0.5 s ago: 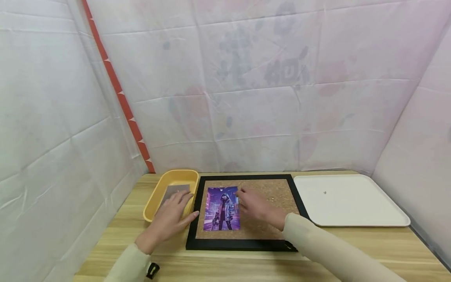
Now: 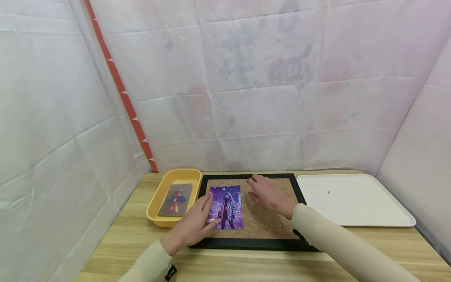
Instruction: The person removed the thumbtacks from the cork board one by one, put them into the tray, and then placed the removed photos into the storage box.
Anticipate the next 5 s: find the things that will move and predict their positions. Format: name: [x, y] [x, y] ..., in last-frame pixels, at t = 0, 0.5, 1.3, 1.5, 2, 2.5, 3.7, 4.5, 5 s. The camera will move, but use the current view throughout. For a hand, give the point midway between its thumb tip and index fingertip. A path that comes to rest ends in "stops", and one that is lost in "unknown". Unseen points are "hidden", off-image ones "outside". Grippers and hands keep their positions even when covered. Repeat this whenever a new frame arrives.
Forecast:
right hand: [253, 191] [252, 190] [236, 188] [233, 189] [228, 191] stops

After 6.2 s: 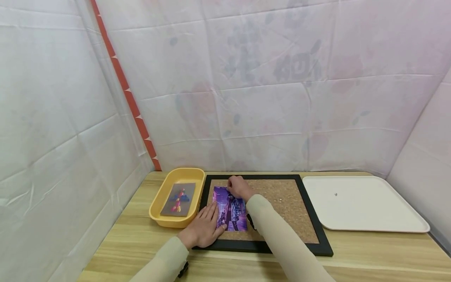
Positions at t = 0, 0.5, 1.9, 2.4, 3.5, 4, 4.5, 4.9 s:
small metal thumbtack: hidden hidden [246, 188] [255, 188] [280, 183] [294, 184] [311, 190] [321, 194]
right hand: [232, 190] [232, 189] [251, 189] [261, 191] [286, 186] [300, 187] [318, 193] [330, 197]

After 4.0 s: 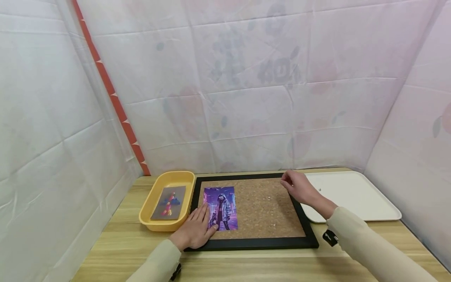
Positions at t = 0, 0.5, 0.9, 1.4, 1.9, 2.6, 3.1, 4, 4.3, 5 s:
small metal thumbtack: [280, 181] [296, 186] [306, 189] [312, 193] hidden hidden hidden [315, 197] stops
right hand: [287, 183] [304, 188] [314, 192] [320, 196] [323, 198] [323, 197] [302, 192] [266, 196] [258, 196] [244, 201]

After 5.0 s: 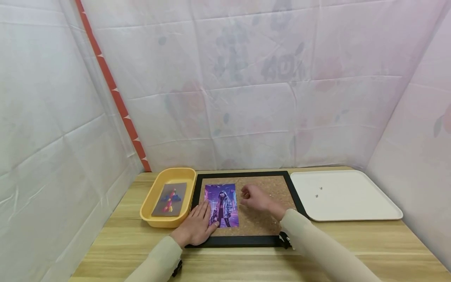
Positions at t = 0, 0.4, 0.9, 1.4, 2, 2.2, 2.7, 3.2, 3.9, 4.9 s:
purple photo of a hooded figure: [221, 205] [221, 205] [221, 205] [219, 204] [219, 204] [220, 204] [221, 204] [224, 202] [227, 202] [219, 196]
right hand: [245, 198] [243, 199] [244, 200] [240, 200] [238, 203] [238, 202] [239, 201] [242, 199] [246, 197] [237, 189]

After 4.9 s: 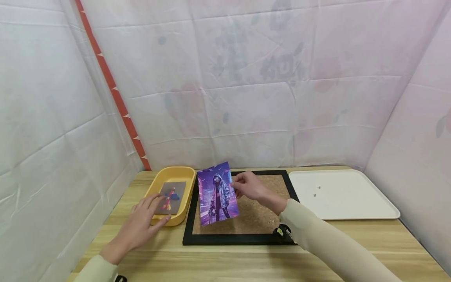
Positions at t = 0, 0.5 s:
left hand: [170, 208] [157, 202]

